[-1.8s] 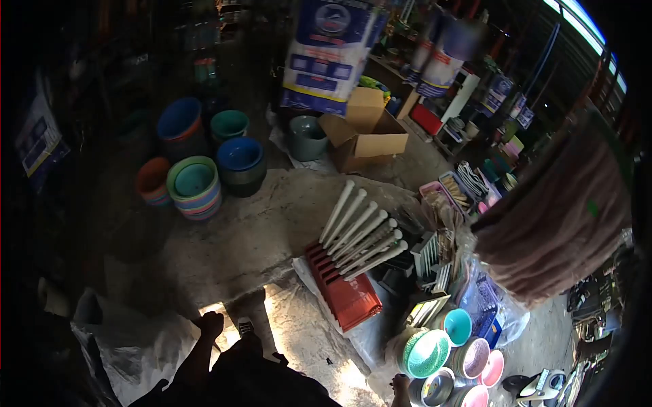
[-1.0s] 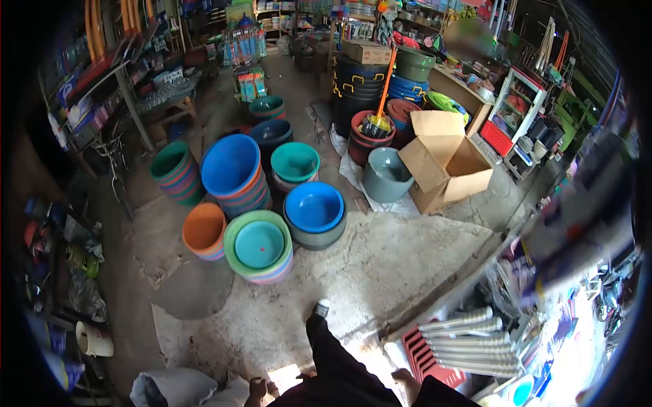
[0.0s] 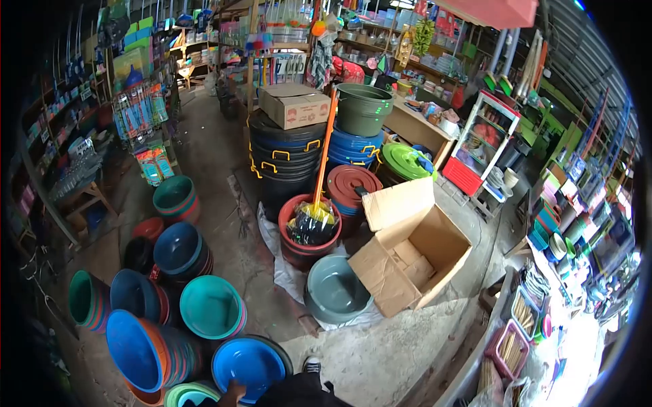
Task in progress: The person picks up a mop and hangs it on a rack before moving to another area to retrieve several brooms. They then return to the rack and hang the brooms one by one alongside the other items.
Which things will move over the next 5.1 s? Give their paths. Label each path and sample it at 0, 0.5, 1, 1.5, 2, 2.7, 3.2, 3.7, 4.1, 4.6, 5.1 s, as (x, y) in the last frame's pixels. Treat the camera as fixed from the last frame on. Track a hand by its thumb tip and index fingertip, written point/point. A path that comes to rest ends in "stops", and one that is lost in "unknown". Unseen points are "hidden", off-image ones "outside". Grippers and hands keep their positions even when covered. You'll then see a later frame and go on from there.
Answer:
orange-handled broom with yellow head: hidden hidden (329, 156) (341, 143) (372, 150) (338, 229) (312, 358) outside hidden hidden hidden
orange-handled broom with yellow head: hidden hidden (327, 155) (338, 138) (369, 149) (343, 224) (316, 354) outside hidden hidden hidden
left hand: (245, 383)/(244, 378) (243, 287)/(237, 285) (212, 263)/(210, 263) (219, 228)/(220, 229) (252, 190)/(252, 192) (286, 213)/(294, 218) (301, 271)/(307, 281) (333, 356)/(341, 368) outside outside unknown
right hand: (382, 388)/(386, 386) (343, 291)/(348, 291) (317, 175)/(324, 175) (323, 170)/(327, 167) (337, 164)/(338, 164) (316, 193)/(318, 197) (324, 298)/(326, 309) (345, 350)/(343, 363) outside outside unknown

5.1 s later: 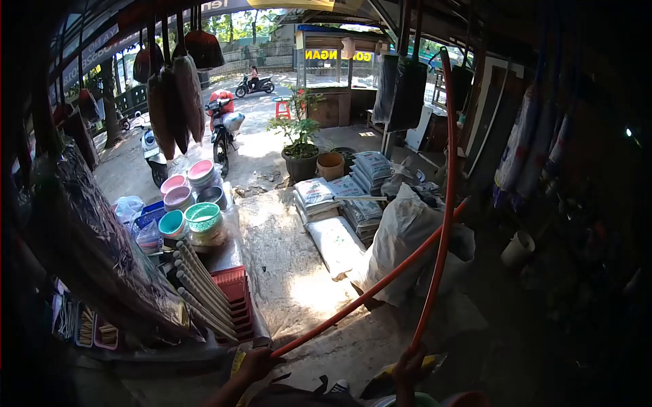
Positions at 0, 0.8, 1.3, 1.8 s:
orange-handled broom with yellow head: (439, 265) (330, 153) (354, 105) (373, 69)
orange-handled broom with yellow head: (362, 300) (271, 198) (281, 148) (289, 115)
left hand: (282, 363)/(270, 360) (247, 255)/(243, 259) unknown
right hand: (407, 350)/(416, 344) (334, 192)/(340, 189) unknown

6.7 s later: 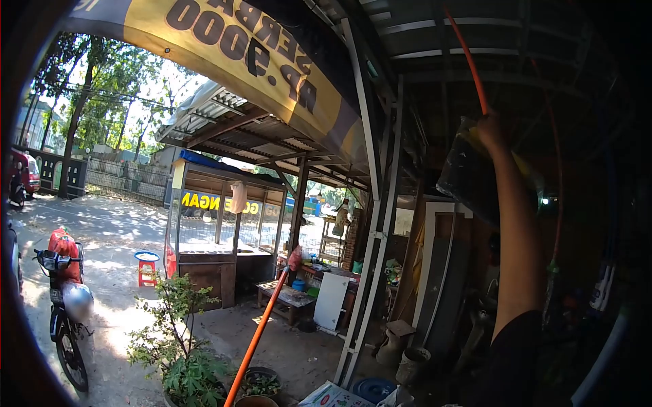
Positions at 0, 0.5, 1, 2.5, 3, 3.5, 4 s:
orange-handled broom with yellow head: hidden hidden (444, 135) (459, 130) stops
orange-handled broom with yellow head: hidden hidden (269, 375) (486, 240) (478, 72) (458, 66) (462, 72)

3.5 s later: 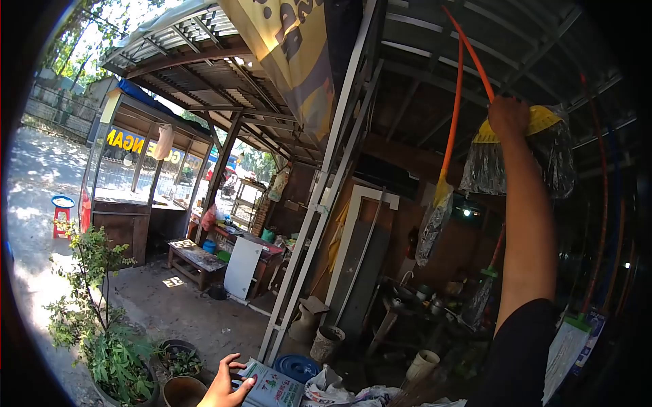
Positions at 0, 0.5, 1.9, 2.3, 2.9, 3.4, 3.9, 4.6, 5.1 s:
orange-handled broom with yellow head: (486, 81) (485, 87) (492, 80) (491, 77) (492, 75) (489, 67) (490, 68) (510, 90) (505, 119)
left hand: (255, 386)/(237, 357) (232, 382)/(215, 355) (239, 386)/(226, 361) (238, 385)/(223, 360) (233, 385)/(221, 361) (232, 382)/(220, 358) (231, 380)/(221, 357) (238, 389)/(230, 366) (247, 404)/(240, 382)
right hand: (496, 107)/(499, 112) (495, 113)/(498, 116) (506, 101)/(508, 101) (505, 99)/(507, 98) (507, 99)/(509, 97) (504, 86)/(506, 88) (506, 85)/(509, 87) (529, 113)/(529, 112) (517, 146)/(520, 147)

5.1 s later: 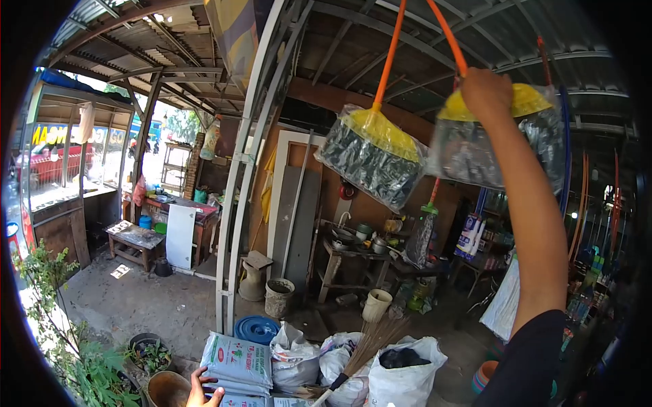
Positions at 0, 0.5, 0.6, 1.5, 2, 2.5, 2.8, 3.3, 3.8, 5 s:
orange-handled broom with yellow head: (456, 53) (404, 114) (404, 114) hidden hidden hidden hidden hidden hidden hidden
left hand: (221, 393)/(205, 370) outside outside outside (482, 400)/(479, 398) (529, 397)/(528, 397) (527, 403)/(523, 402) (558, 400)/(555, 402) (569, 378)/(566, 379) (581, 359)/(578, 360)
right hand: (468, 81)/(472, 83) (345, 217)/(350, 190) (345, 358)/(344, 335) unknown

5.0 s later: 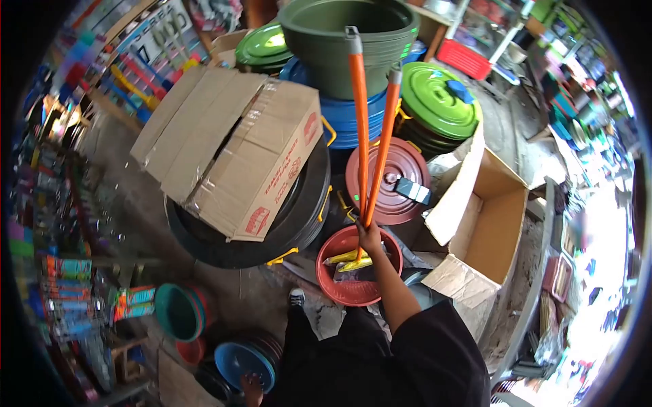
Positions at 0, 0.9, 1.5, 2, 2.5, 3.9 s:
orange-handled broom with yellow head: (375, 188) outside outside outside outside hidden
orange-handled broom with yellow head: (364, 178) outside outside outside outside hidden
left hand: (256, 376)/(252, 372) (349, 389)/(367, 373) outside outside outside outside
right hand: (358, 222)/(362, 220) outside outside outside outside outside

